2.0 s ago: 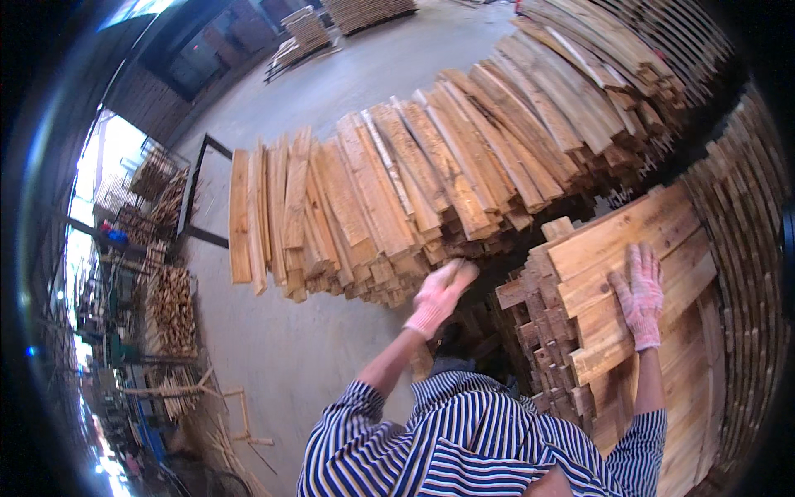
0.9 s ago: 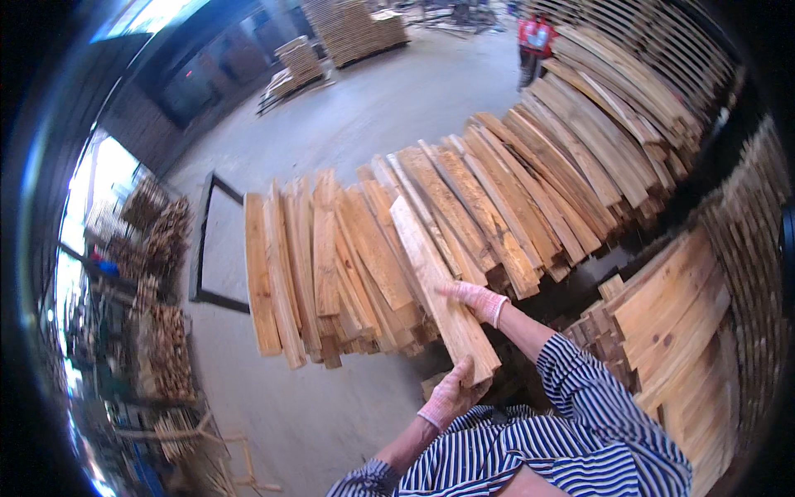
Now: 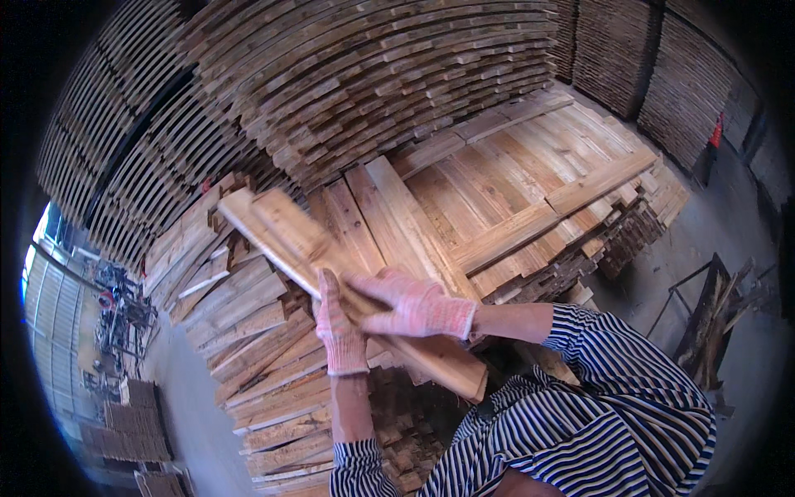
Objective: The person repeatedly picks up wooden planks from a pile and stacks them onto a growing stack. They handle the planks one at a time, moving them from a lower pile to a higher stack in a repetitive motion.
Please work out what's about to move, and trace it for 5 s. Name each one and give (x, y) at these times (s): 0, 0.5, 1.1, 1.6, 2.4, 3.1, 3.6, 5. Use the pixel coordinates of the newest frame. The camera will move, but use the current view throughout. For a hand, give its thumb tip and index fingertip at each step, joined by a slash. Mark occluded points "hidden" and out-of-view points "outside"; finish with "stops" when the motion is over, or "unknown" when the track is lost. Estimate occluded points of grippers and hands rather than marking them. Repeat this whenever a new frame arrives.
pair of wide pale planks: (348, 296) (400, 284) (341, 288) (342, 278) (341, 297) stops
long narrow wooden plank: (412, 224) (443, 216) (444, 238) (404, 322) (404, 322) (404, 322) (404, 322) (346, 230)
light wooden planks: outside outside outside outside outside (338, 493) (370, 269) (450, 233)
left hand: (327, 275)/(329, 271) (362, 243)/(386, 246) (315, 281)/(315, 290) (342, 264)/(344, 277) outside (406, 474)/(383, 479) (424, 342)/(397, 319) (384, 208)/(378, 198)
right hand: (362, 328)/(350, 276) (434, 218)/(431, 203) (443, 208)/(443, 185) (435, 205)/(442, 182) (388, 441)/(354, 432) (361, 450)/(362, 415) (385, 303)/(374, 252) (461, 220)/(453, 198)

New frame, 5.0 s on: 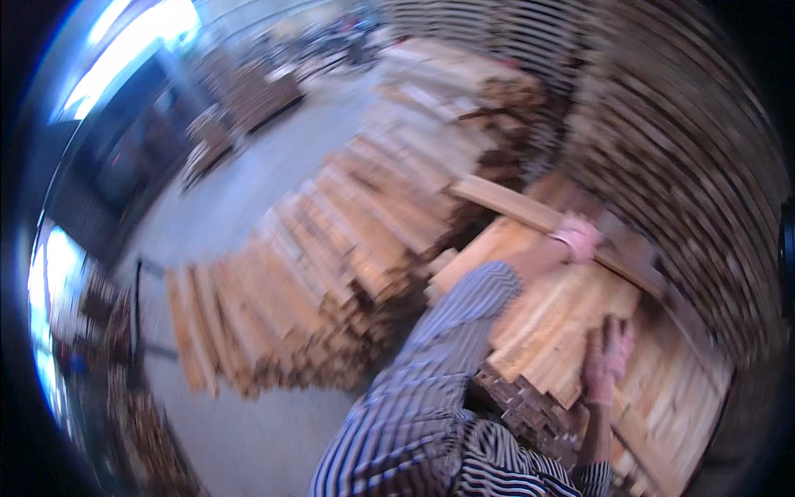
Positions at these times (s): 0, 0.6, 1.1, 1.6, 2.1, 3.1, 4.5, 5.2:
wide orange wooden plank: (183, 329) (183, 329) (180, 332) (175, 333) (178, 330) (245, 321) hidden hidden
bundle of light wooden planks: hidden (190, 324) (190, 324) (193, 323) (231, 322) (256, 311) (565, 321) (605, 343)
left hand: (585, 254)/(592, 243) (206, 341)/(176, 343) (214, 380)/(198, 377) (228, 368)/(223, 372) (203, 371)/(196, 381) (294, 363)/(290, 363) (577, 275)/(584, 284) (621, 296)/(626, 316)
right hand: (597, 334)/(615, 318) (599, 307)/(615, 285) (293, 360)/(287, 346) (209, 349)/(224, 340) (270, 339)/(275, 345) (299, 337)/(301, 349) (621, 347)/(636, 341) (627, 363)/(650, 353)

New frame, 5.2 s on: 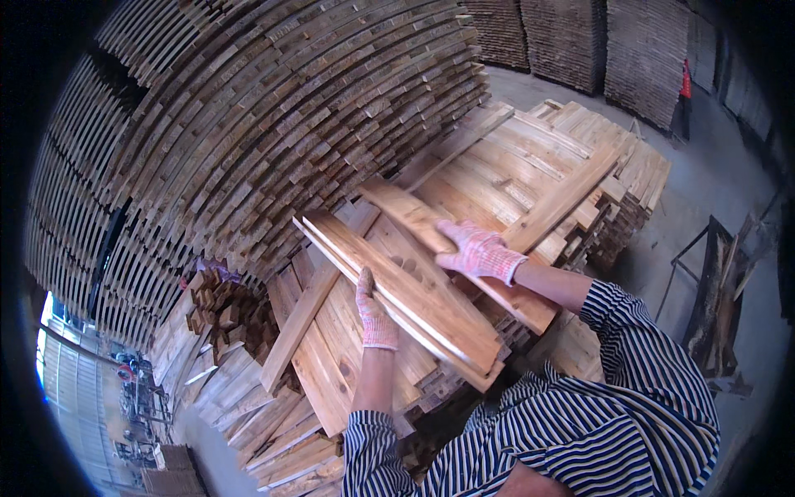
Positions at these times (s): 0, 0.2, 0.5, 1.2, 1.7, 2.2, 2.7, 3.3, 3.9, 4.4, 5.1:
bundle of light wooden planks: (400, 298) (411, 289) (423, 265) (419, 227) (483, 207) hidden hidden hidden hidden hidden hidden
thick bundle of wooden planks: hidden hidden hidden hidden hidden outside outside outside outside outside (193, 355)
left hand: (364, 271)/(390, 261) (373, 263)/(403, 256) (373, 243)/(402, 234) (428, 237)/(431, 230) (495, 334)/(469, 279) (402, 477)/outside outside outside outside outside (211, 395)/(205, 357)
right hand: (437, 262)/(439, 226) (435, 243)/(438, 219) (406, 270)/(404, 230) (434, 257)/(425, 212) (480, 211)/(477, 189) (449, 211)/(433, 189) (384, 444)/(360, 442) outside outside outside (282, 400)/(235, 328)

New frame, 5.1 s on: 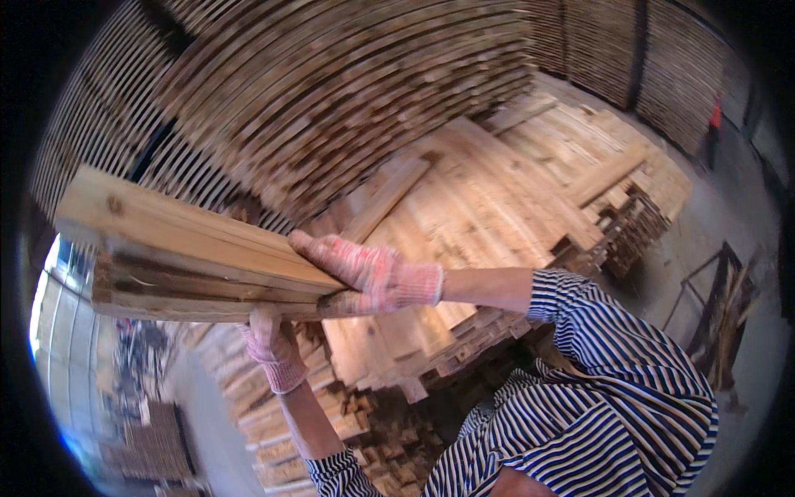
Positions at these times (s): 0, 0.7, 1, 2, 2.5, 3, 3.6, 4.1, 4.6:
long narrow wooden plank: (376, 209) (376, 209) (376, 209) (376, 209) (376, 209) (376, 209) (353, 217) (359, 204) (354, 206)
thick bundle of wooden planks: (224, 263) (513, 204) (529, 187) (530, 174) (539, 134) (560, 144) hidden hidden hidden
bundle of narrow wooden planks: hidden hidden hidden hidden hidden hidden hidden (298, 428) (297, 445)
left hand: (234, 310)/(231, 277) (458, 168)/(462, 165) (462, 151)/(469, 149) (476, 138)/(505, 144) (510, 123)/(512, 135) (555, 182)/(526, 148) (381, 215)/(362, 201) (320, 270)/(286, 270) (343, 421)/(350, 418)
right hand: (317, 318)/(286, 231) (531, 160)/(534, 149) (515, 165)/(518, 152) (550, 140)/(549, 125) (537, 153)/(532, 135) (557, 135)/(556, 127) (441, 175)/(414, 152) (433, 166)/(412, 157) (429, 164)/(406, 154)

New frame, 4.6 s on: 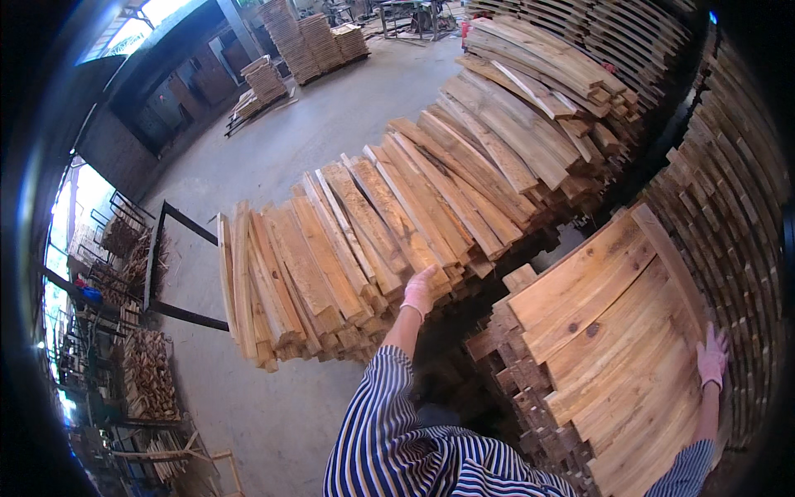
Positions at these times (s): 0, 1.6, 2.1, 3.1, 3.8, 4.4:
bundle of narrow wooden planks: (395, 217) (358, 276) (617, 301) (665, 457) (666, 451) (676, 445)
left hand: (435, 264)/(437, 266) (382, 300)/(382, 283) (591, 267)/(604, 259) (700, 419)/(688, 428) (692, 428)/(690, 431) (693, 435)/(689, 441)
right hand: (701, 349)/(712, 320) (381, 344)/(391, 276) (562, 383)/(625, 324) (689, 481)/(695, 475) (694, 491)/(697, 488) unknown

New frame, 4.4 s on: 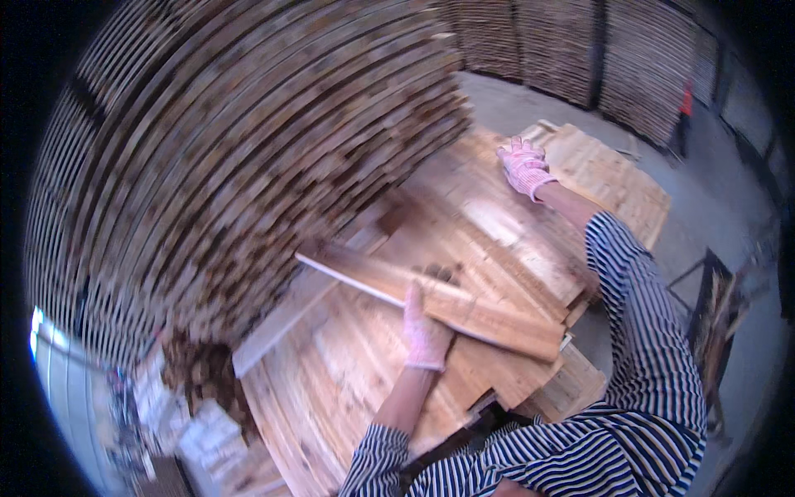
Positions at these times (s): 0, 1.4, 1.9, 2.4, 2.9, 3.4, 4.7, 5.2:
bundle of narrow wooden planks: (429, 302) (332, 288) (312, 292) (312, 292) (312, 292) (312, 292) hidden hidden
pair of pale wooden planks: hidden hidden outside outside outside outside (389, 391) (330, 418)
left hand: (411, 285)/(428, 273) (279, 366)/(247, 352) outside outside outside outside (358, 449)/(325, 423) outside
right hand: (497, 160)/(505, 139) (472, 177)/(437, 168) (402, 258)/(363, 243) outside outside outside (522, 307)/(486, 280) outside/(378, 469)

